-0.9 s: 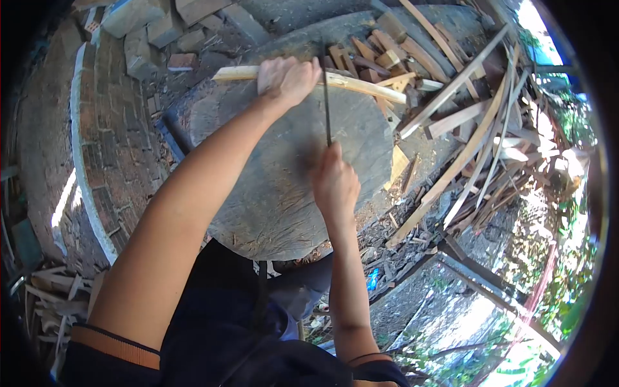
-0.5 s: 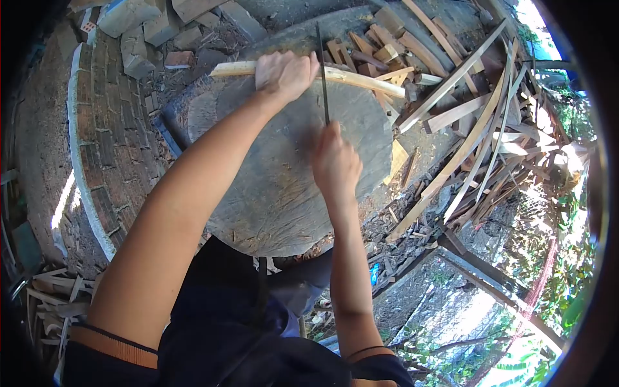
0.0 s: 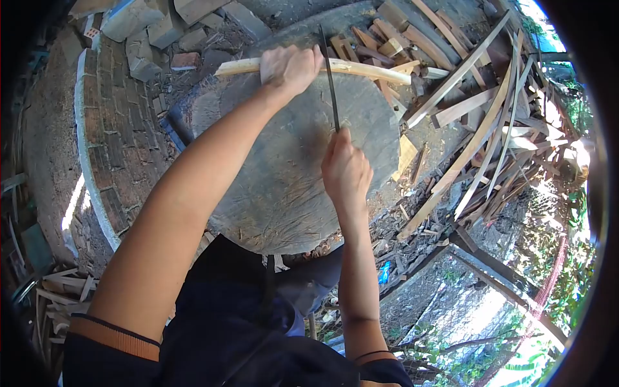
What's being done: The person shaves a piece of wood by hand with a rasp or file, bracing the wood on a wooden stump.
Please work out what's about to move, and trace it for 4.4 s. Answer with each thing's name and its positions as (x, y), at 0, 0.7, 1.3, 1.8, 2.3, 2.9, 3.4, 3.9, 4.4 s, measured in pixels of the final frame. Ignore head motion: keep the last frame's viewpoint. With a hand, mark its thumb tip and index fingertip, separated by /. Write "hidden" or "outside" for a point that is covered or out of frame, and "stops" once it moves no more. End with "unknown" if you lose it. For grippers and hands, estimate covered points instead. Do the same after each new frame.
thin dark metal file: (330, 82) (326, 58) (328, 71) (325, 57) (325, 44) (329, 72) (330, 84) (329, 70) (327, 51)
right hand: (335, 141)/(339, 145) (329, 109)/(334, 113) (331, 133)/(336, 136) (328, 108)/(333, 110) (325, 91)/(332, 95) (331, 127)/(336, 130) (330, 139)/(335, 141) (329, 126)/(335, 127) (329, 104)/(335, 105)

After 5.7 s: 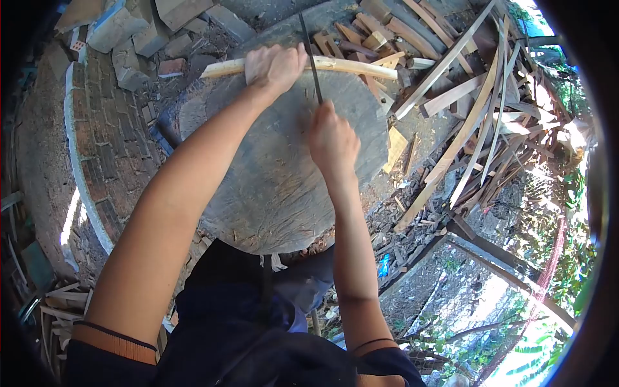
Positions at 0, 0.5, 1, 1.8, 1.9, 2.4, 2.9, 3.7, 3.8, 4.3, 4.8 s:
thin dark metal file: (312, 63) (309, 46) (305, 41) (310, 48) (310, 49) (312, 54) (319, 75) (316, 59) (318, 76) (317, 64) (362, 38)
long pale wooden stick: hidden (301, 63) (299, 62) (301, 63) (304, 64) (305, 62) (308, 63) (310, 63) (309, 63) (310, 63) (315, 65)
right hand: (320, 112)/(324, 118) (313, 94)/(319, 97) (314, 88)/(318, 90) (315, 98)/(319, 97) (316, 92)/(319, 91) (316, 100)/(322, 104) (322, 128)/(327, 129) (323, 107)/(325, 108) (323, 125)/(326, 129) (322, 128)/(324, 126) (340, 103)/(344, 107)

